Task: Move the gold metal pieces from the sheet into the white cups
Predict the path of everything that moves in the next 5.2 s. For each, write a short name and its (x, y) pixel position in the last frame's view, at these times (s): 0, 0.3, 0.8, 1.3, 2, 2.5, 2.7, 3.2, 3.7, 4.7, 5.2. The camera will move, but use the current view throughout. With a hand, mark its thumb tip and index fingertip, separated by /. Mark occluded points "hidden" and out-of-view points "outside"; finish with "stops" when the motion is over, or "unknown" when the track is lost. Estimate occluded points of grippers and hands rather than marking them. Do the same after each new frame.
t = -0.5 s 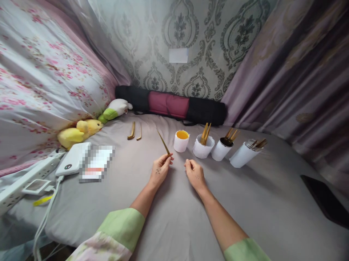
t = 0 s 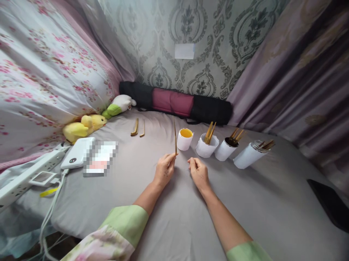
gold metal utensil: (176, 138) (183, 138) (195, 153) (201, 154) (202, 156) (203, 156) (203, 156) (202, 156) stops
left hand: (176, 159)/(180, 154) (176, 161)/(181, 155) (179, 164)/(185, 158) (180, 166)/(185, 160) (179, 164)/(183, 159) (181, 167)/(185, 161) (184, 167)/(186, 162) (187, 167)/(190, 165) (189, 171)/(192, 168) stops
right hand: (192, 159)/(188, 163) (194, 159)/(189, 158) (192, 160)/(191, 156) (192, 160)/(191, 156) (193, 159)/(190, 157) (197, 158)/(194, 157) (198, 158)/(194, 158) (199, 159)/(193, 160) (199, 158)/(193, 161) unknown

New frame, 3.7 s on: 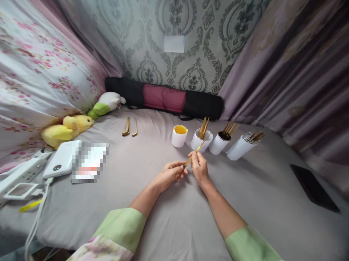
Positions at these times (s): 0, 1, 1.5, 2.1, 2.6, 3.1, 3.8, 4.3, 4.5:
gold metal utensil: (194, 154) (194, 154) (196, 152) (198, 152) (201, 149) (211, 139) (224, 124) (220, 126) (218, 127)
left hand: (186, 167)/(188, 164) (186, 168)/(188, 166) (186, 168)/(188, 165) (185, 168)/(186, 165) (181, 165)/(184, 163) (178, 162)/(180, 160) stops

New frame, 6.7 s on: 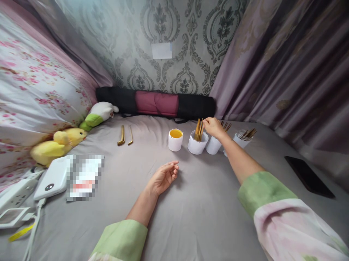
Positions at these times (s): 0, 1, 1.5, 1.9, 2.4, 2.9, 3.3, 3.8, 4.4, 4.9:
left hand: (175, 165)/(177, 162) (175, 165)/(177, 162) (175, 165)/(177, 162) (175, 165)/(177, 162) (174, 165)/(177, 162) (175, 165)/(177, 162) (174, 166)/(176, 162) (174, 164)/(176, 162) (162, 152)/(162, 150) (146, 144)/(146, 143)
right hand: (204, 121)/(202, 126) (205, 122)/(202, 127) (207, 121)/(203, 125) (210, 120)/(206, 122) (212, 123)/(208, 127) (213, 131)/(209, 136) (203, 144)/(200, 151) (189, 154)/(187, 161) (188, 157)/(186, 162) (188, 157)/(186, 163)

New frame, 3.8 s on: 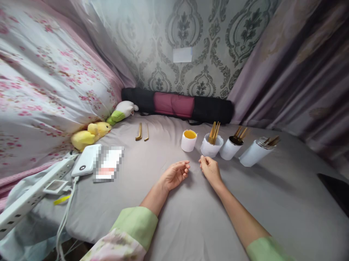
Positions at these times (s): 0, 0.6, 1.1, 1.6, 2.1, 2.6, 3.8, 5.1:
left hand: (186, 164)/(189, 162) (175, 151)/(175, 149) (161, 141)/(161, 141) (151, 138)/(150, 136) (147, 137)/(147, 136) (148, 137)/(147, 136) stops

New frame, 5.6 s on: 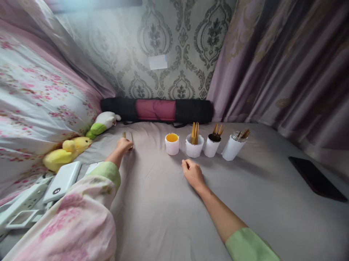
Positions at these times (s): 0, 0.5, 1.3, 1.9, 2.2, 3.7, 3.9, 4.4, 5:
gold metal utensil: (133, 140) (133, 140) (137, 143) (145, 148) (150, 148) (173, 148) (176, 148) (182, 156) (185, 156)
left hand: (132, 146)/(132, 145) (136, 144)/(136, 142) (144, 149)/(144, 146) (155, 154)/(156, 152) (160, 158)/(162, 156) (171, 171)/(176, 165) (171, 171)/(176, 166) stops
right hand: (184, 161)/(182, 167) (184, 161)/(182, 166) (184, 161)/(182, 167) (183, 161)/(182, 167) (183, 161)/(182, 167) (185, 161)/(181, 162) stops

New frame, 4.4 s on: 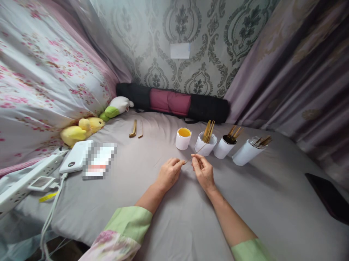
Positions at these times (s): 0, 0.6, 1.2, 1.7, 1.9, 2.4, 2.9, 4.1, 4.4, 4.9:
gold metal utensil: (197, 153) (200, 154) (200, 155) (200, 156) (200, 156) (201, 155) (199, 157) (206, 156) (221, 135) (224, 125)
left hand: (181, 167)/(186, 162) (181, 166)/(186, 164) (182, 166)/(186, 164) (183, 165)/(186, 163) (185, 165)/(187, 163) (190, 169)/(192, 165) (190, 179)/(194, 171) (188, 173)/(191, 170) (178, 160)/(181, 160) (176, 159)/(180, 158)
right hand: (194, 160)/(192, 156) (194, 159)/(191, 157) (195, 158)/(192, 157) (197, 158)/(194, 158) (197, 158)/(194, 158) (196, 159)/(193, 160) (195, 160)/(192, 161) (223, 135)/(220, 140) (245, 109)/(241, 117) (237, 101)/(235, 108)

